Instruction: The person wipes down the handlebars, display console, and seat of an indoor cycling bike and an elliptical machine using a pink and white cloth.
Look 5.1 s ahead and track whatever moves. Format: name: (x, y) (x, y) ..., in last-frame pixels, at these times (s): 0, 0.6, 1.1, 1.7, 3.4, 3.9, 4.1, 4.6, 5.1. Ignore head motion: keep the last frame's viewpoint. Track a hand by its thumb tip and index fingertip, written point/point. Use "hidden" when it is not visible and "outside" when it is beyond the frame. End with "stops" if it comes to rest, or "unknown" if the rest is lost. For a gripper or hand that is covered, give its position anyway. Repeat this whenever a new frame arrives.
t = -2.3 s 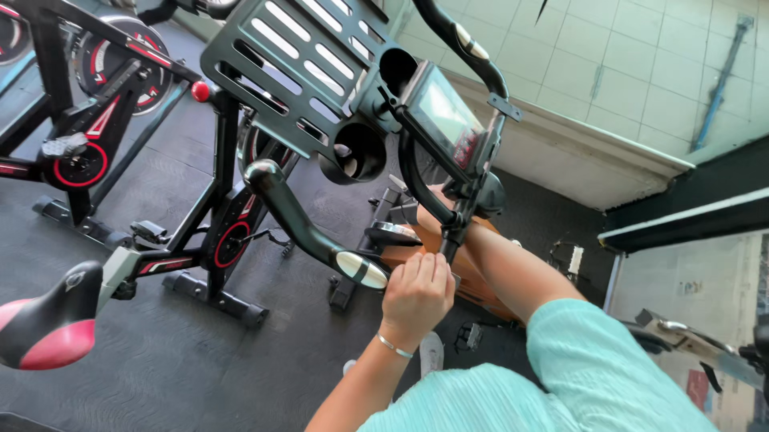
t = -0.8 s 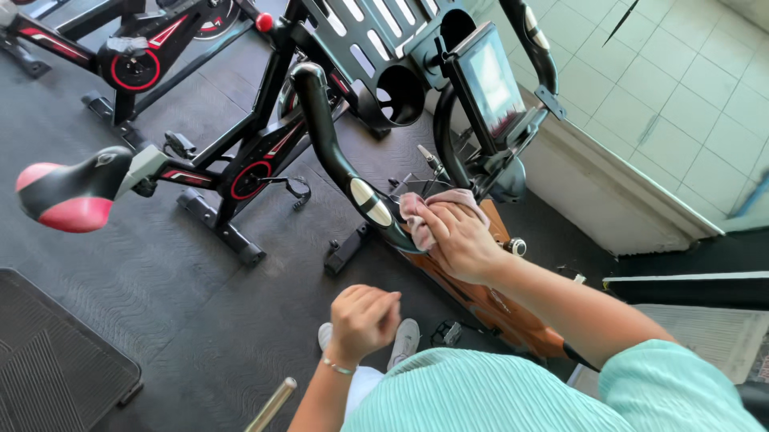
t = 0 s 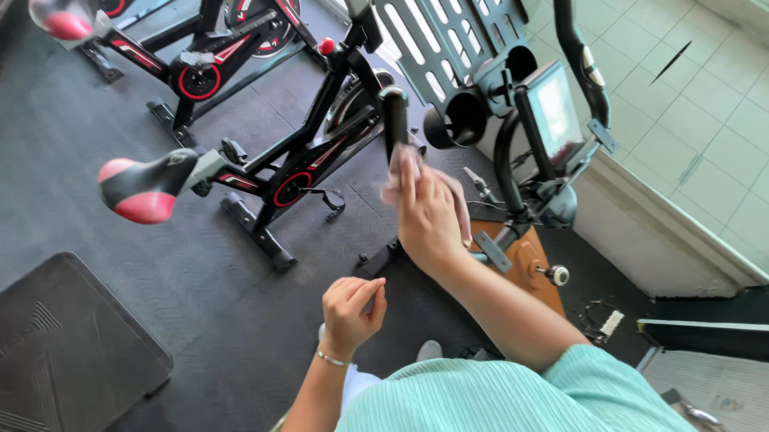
pink and white cloth: (421, 182) (392, 137) (463, 244) (388, 184) hidden hidden hidden (165, 93) (103, 54)
left hand: (380, 292)/(386, 289) (314, 281)/(319, 282) (308, 269)/(312, 271) (323, 282)/(328, 282) (30, 218)/(38, 217) outside outside (22, 19)/(25, 22) outside
right hand: (403, 207)/(409, 164) (372, 141)/(374, 151) (444, 248)/(453, 229) (374, 187)/(377, 184) unknown

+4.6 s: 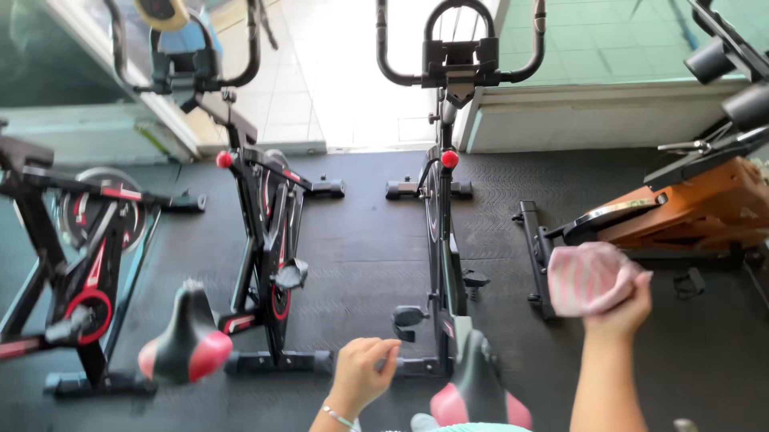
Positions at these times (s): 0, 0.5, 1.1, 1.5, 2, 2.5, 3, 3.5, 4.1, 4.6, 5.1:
pink and white cloth: (589, 280) (407, 324) (368, 153) (388, 75) outside outside outside outside (375, 26) (374, 28) outside
left hand: (396, 355)/(400, 355) (318, 306)/(321, 308) (367, 179)/(366, 150) (383, 61)/(391, 47) (390, 62)/(390, 58) (388, 63)/(384, 68) (391, 66)/(386, 72) (389, 64)/(384, 70) (358, 105)/(367, 104) (336, 92)/(343, 95) (344, 9)/outside
right hand: (646, 276)/(613, 261) (448, 310)/(427, 301) (380, 155)/(359, 154) (398, 67)/(381, 68) outside outside (357, 4)/outside outside (358, 38)/(378, 37) (357, 33)/(368, 41) outside

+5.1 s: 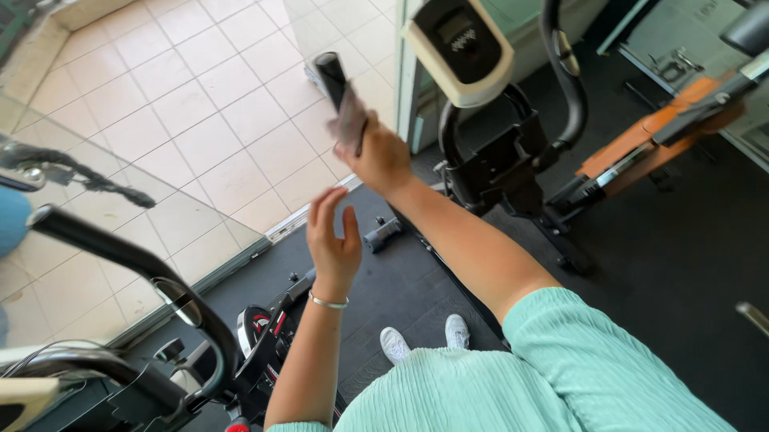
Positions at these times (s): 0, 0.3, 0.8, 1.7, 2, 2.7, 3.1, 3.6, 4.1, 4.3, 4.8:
pink and white cloth: (350, 122) (439, 232) (435, 228) (465, 236) (581, 180) (520, 210) (557, 175) (482, 192) (478, 195) (473, 192) (499, 167)
left hand: (348, 216)/(350, 199) (408, 191)/(387, 162) (416, 198)/(376, 173) (451, 233)/(418, 201) (469, 222)/(439, 192) (461, 218)/(442, 189) (461, 219)/(443, 190) (452, 223)/(439, 192) stops
right hand: (337, 159)/(363, 133) (447, 235)/(435, 223) (432, 242)/(427, 229) (469, 250)/(451, 226) (566, 207)/(580, 175) (518, 235)/(513, 205) (557, 189)/(555, 168) (478, 219)/(463, 203) (476, 204)/(481, 199) (470, 200)/(480, 198) (505, 174)/(516, 171)

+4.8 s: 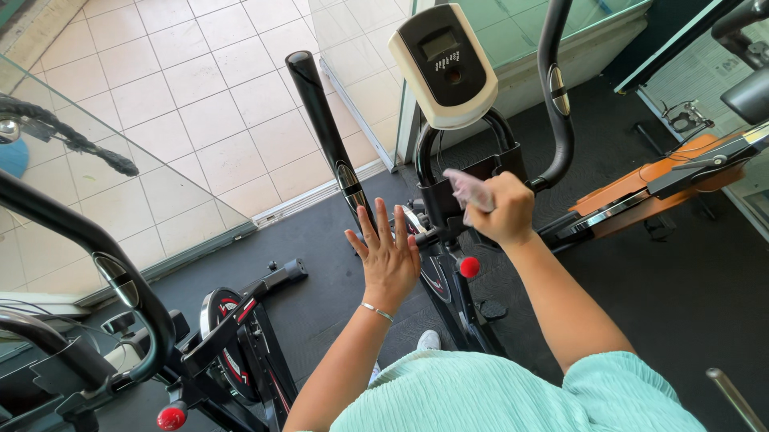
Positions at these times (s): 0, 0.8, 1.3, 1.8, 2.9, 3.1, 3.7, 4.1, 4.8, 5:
pink and white cloth: (470, 192) (399, 153) (419, 189) (392, 139) (487, 191) (493, 173) (518, 150) (503, 125) (486, 135) (477, 119)
right hand: (474, 201)/(486, 199) (401, 171)/(401, 146) (400, 218)/(406, 209) (402, 159)/(399, 135) (480, 220)/(470, 193) (481, 205)/(475, 174) (508, 174)/(523, 159) (494, 137)/(506, 112) (499, 151)/(491, 118) (468, 121)/(470, 99)

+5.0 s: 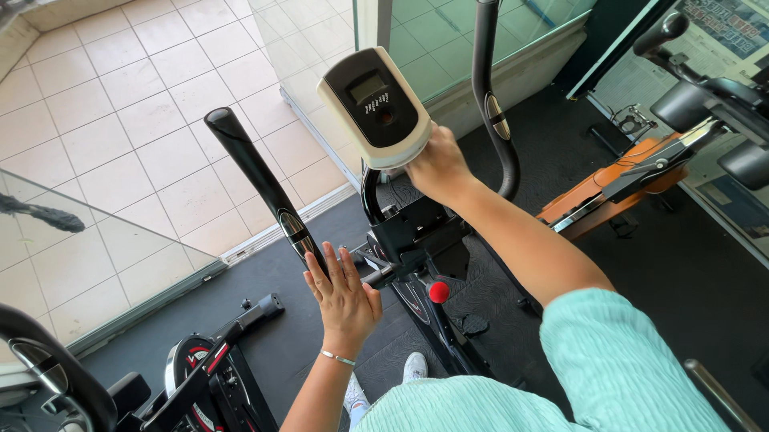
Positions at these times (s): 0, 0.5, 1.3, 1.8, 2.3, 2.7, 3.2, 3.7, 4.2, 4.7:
pink and white cloth: (415, 158) (421, 168) (424, 139) (335, 91) (350, 95) (335, 100) (358, 124) (384, 161) (440, 149) (400, 162)
right hand: (407, 161)/(405, 140) (425, 174)/(412, 155) (435, 173)/(435, 125) (330, 130)/(316, 82) (344, 132)/(340, 73) (328, 152)/(334, 127) (347, 169)/(337, 153) (393, 191)/(367, 188) (456, 182)/(447, 152) (409, 192)/(404, 172)

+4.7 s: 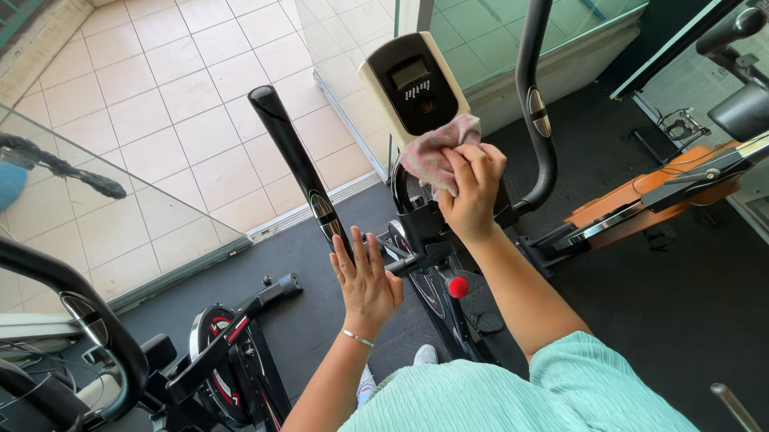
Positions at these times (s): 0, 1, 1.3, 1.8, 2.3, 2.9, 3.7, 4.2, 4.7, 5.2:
pink and white cloth: (437, 151) (414, 160) (438, 153) (440, 147) (472, 112) (411, 59) (470, 147) (478, 157) (588, 165) (543, 194)
left hand: (388, 281)/(371, 240) (388, 282)/(371, 242) (388, 285)/(372, 244) (389, 282)/(374, 241) (389, 282)/(375, 239) (391, 279)/(378, 241) (391, 281)/(380, 239) (389, 279)/(381, 238) (389, 280)/(380, 239) (458, 275)/(471, 232)
right hand: (444, 182)/(441, 162) (428, 179)/(416, 164) (448, 171)/(442, 161) (455, 164)/(452, 155) (485, 132)/(480, 127) (408, 54)/(392, 29) (454, 173)/(471, 143) (461, 177)/(473, 163) (573, 194)/(585, 166) (522, 212)/(552, 189)

